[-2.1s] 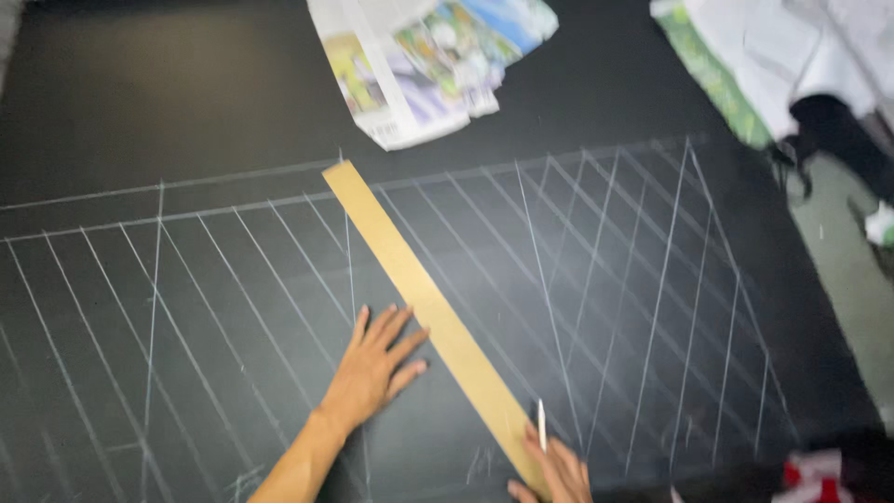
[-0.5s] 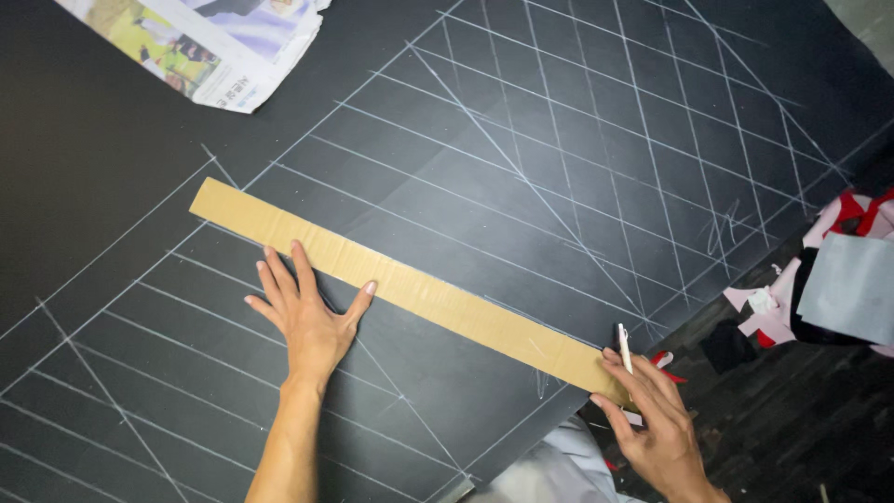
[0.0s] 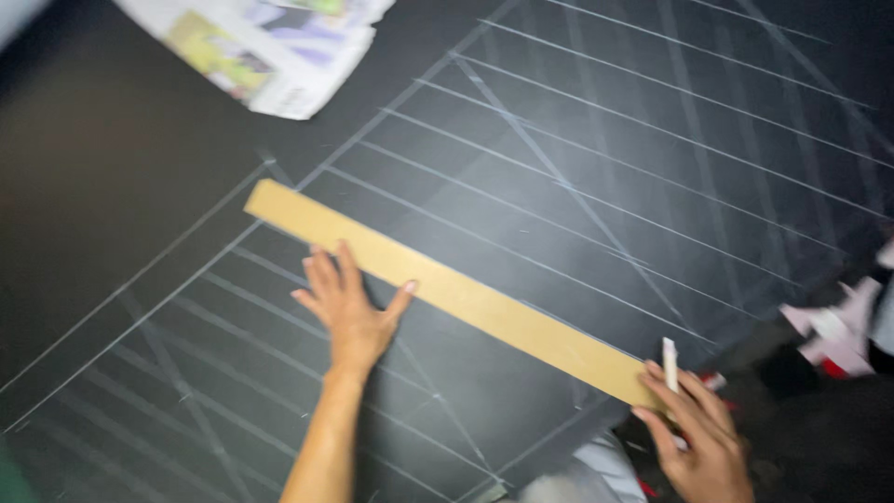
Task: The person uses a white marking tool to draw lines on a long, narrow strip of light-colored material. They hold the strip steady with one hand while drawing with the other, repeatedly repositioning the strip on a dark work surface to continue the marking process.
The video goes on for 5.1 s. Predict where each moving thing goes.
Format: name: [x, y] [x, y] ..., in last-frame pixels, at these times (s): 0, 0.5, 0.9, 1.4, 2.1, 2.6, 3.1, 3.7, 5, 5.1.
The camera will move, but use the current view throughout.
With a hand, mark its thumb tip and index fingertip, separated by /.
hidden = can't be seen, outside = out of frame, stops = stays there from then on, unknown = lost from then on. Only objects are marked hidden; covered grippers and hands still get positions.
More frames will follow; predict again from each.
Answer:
long tan cardboard strip: [468, 302] [473, 302] [458, 304] [464, 300] [465, 306] [450, 287] [448, 298] stops
white marking pencil: [670, 365] [674, 373] [670, 369] [686, 366] [409, 323] [698, 437] [476, 340] hidden [637, 364] [637, 361]
left hand: [414, 288]/[337, 242] [419, 288]/[340, 240] [420, 293]/[335, 241] [439, 295]/[350, 243] [433, 301]/[358, 250] [437, 293]/[352, 246] [419, 303]/[368, 259] [403, 296]/[383, 256] [450, 315]/[353, 254] [450, 314]/[354, 255]
right hand: [639, 411]/[649, 374] [643, 417]/[651, 385] [640, 415]/[650, 381] [671, 404]/[672, 372] [422, 348]/[407, 321] [703, 454]/[694, 422] [500, 361]/[481, 331] [432, 328]/[432, 303] [621, 418]/[624, 373] [619, 413]/[622, 369]

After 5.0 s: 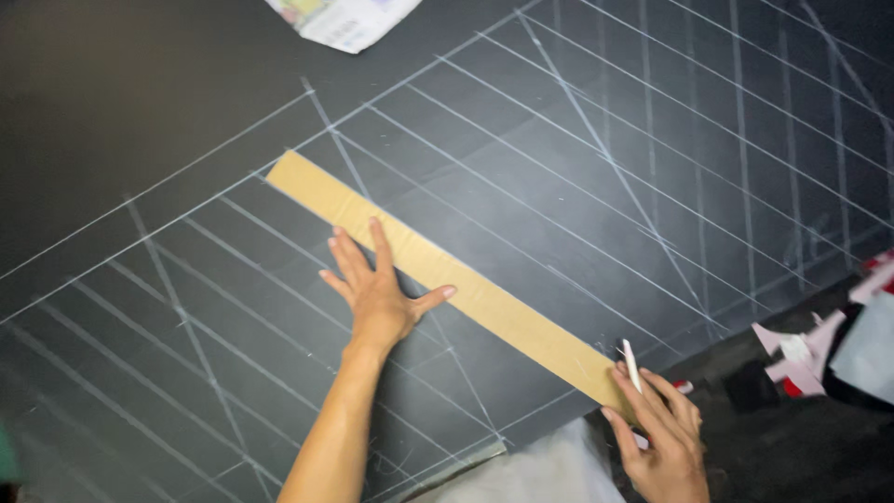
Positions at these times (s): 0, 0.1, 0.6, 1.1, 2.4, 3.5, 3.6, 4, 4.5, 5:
long tan cardboard strip: [458, 285] [459, 284] [459, 284] [464, 285] [460, 302] [468, 324] stops
white marking pencil: [631, 366] [633, 363] [634, 360] [634, 361] [428, 315] [597, 382] [602, 387] [604, 387] [605, 387] [595, 389]
left hand: [456, 296]/[367, 222] [456, 295]/[368, 223] [457, 294]/[364, 223] [459, 293]/[369, 218] [433, 299]/[381, 245] [451, 329]/[368, 249] [453, 342]/[368, 260] [458, 338]/[373, 255] [460, 339]/[372, 256] [453, 342]/[365, 256]
right hand: [608, 416]/[619, 373] [607, 410]/[618, 369] [610, 406]/[619, 364] [610, 405]/[617, 367] [448, 350]/[433, 317] [577, 430]/[587, 386] [579, 435]/[588, 390] [583, 436]/[590, 388] [584, 439]/[591, 391] [590, 436]/[584, 393]

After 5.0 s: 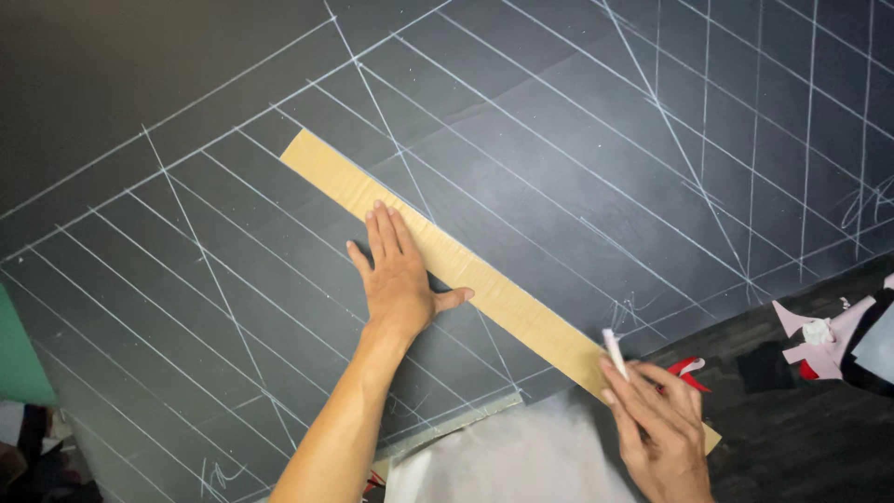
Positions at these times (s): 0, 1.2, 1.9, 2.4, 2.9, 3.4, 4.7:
long tan cardboard strip: [493, 292] [471, 326] [538, 219] [547, 232] [546, 222] [558, 230] [547, 218]
white marking pencil: [616, 355] [620, 425] [603, 383] [594, 410] [590, 416] [598, 410] [591, 413]
left hand: [472, 304]/[386, 213] [448, 325]/[366, 246] [519, 192]/[520, 68] [529, 199]/[537, 70] [534, 213]/[538, 87] [537, 207]/[549, 67] [527, 224]/[536, 81]
right hand: [607, 401]/[605, 359] [627, 433]/[638, 393] [534, 423]/[592, 380] [543, 442]/[582, 406] [537, 443]/[582, 411] [539, 439]/[586, 400] [536, 443]/[578, 407]

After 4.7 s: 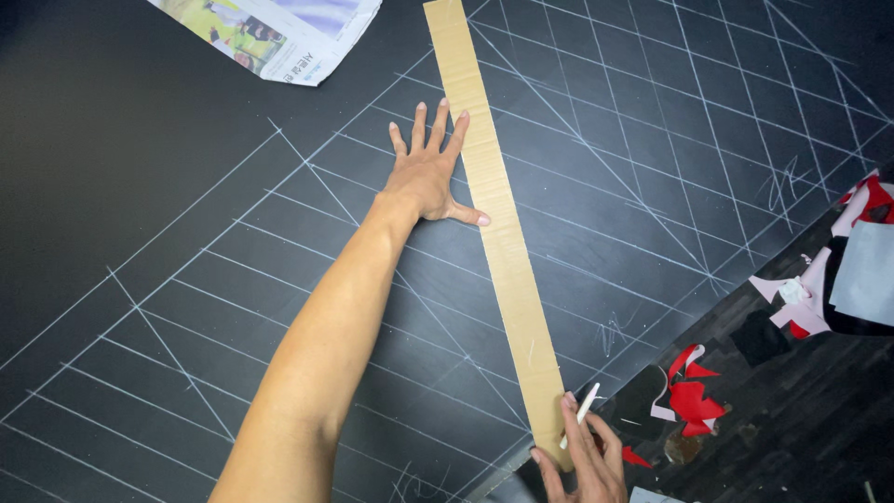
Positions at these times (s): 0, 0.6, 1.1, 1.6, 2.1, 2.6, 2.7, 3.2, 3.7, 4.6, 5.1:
long tan cardboard strip: [499, 226] [498, 229] [503, 220] [500, 224] [491, 213] [497, 217] [505, 218] [517, 205] [518, 206] [471, 200] [493, 223]
white marking pencil: [584, 409] [584, 411] [591, 401] [536, 247] [469, 36] [572, 373] [567, 372] [534, 363] [534, 350] [458, 284] [457, 220]
left hand: [482, 236]/[464, 113] [482, 233]/[481, 151] [518, 296]/[485, 166] [512, 290]/[488, 165] [502, 294]/[484, 174] [505, 289]/[486, 162] [512, 290]/[493, 161] [526, 272]/[502, 153] [526, 277]/[501, 160] [473, 312]/[494, 223] [485, 296]/[510, 212]
right hand: [538, 455]/[569, 404] [541, 455]/[569, 404] [562, 437]/[577, 391] [546, 276]/[542, 246] [479, 50]/[468, 33] [606, 417]/[589, 376] [620, 446]/[601, 410] [543, 408]/[538, 365] [542, 396]/[543, 356] [460, 274]/[459, 277] [461, 211]/[446, 211]

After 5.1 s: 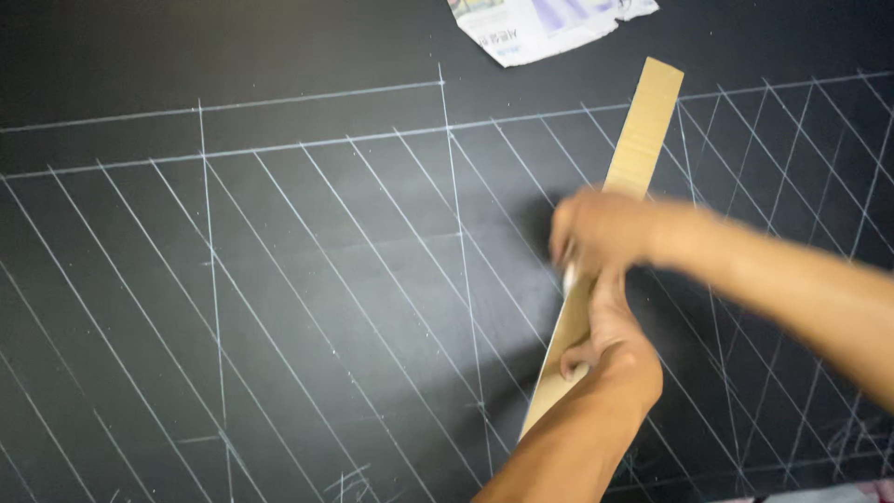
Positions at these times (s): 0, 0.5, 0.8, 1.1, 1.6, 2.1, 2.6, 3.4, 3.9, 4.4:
long tan cardboard strip: [587, 291] [582, 284] [598, 292] [662, 296] [702, 287] [699, 284] [705, 292] [677, 278] [669, 271] [710, 285]
white marking pencil: [568, 277] [614, 119] [667, 339] [683, 444] [726, 447] [721, 442] [729, 445] [732, 250] [696, 416] [742, 454]
left hand: [546, 356]/[603, 286] [548, 350]/[591, 277] [566, 362]/[614, 248] [639, 350]/[693, 228] [655, 341]/[708, 226] [661, 339]/[711, 222] [660, 340]/[712, 223] [642, 332]/[693, 217] [630, 329]/[682, 218] [668, 346]/[719, 226]
right hand: [578, 271]/[562, 261] [633, 116]/[621, 114] [681, 384]/[670, 366] [622, 485]/[663, 446] [665, 484]/[708, 444] [659, 478]/[702, 438] [668, 482]/[707, 443] [739, 283]/[737, 253] [717, 468]/[716, 432] [668, 486]/[719, 464]

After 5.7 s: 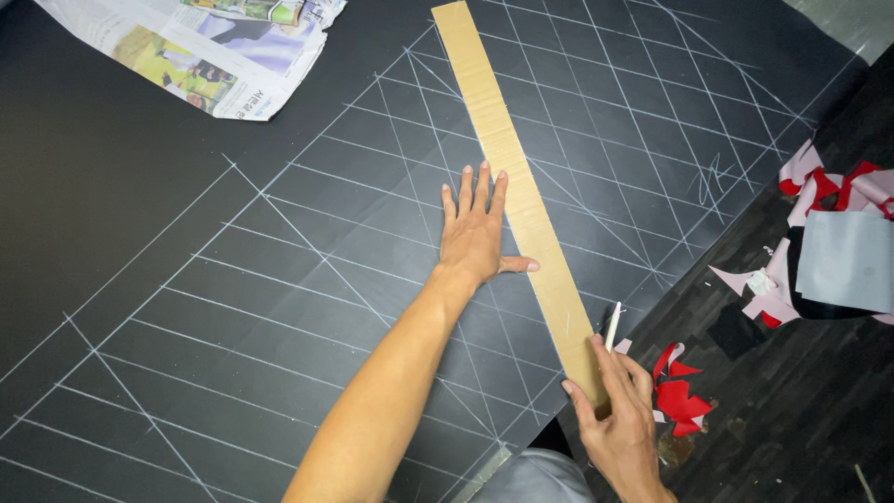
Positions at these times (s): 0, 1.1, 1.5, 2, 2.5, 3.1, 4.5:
long tan cardboard strip: [521, 204] [517, 225] [516, 213] [552, 198] [551, 196] [552, 196] [541, 215]
white marking pencil: [613, 327] [527, 173] [628, 442] [656, 399] [661, 398] [659, 397] [665, 364]
left hand: [534, 277]/[499, 173] [524, 287]/[497, 188] [520, 284]/[495, 189] [569, 275]/[536, 184] [570, 275]/[533, 187] [570, 273]/[531, 186] [557, 279]/[522, 193]
right hand: [565, 389]/[596, 338] [541, 189]/[534, 179] [646, 468]/[641, 438] [639, 392]/[633, 384] [642, 391]/[636, 384] [643, 390]/[636, 383] [692, 386]/[682, 370]

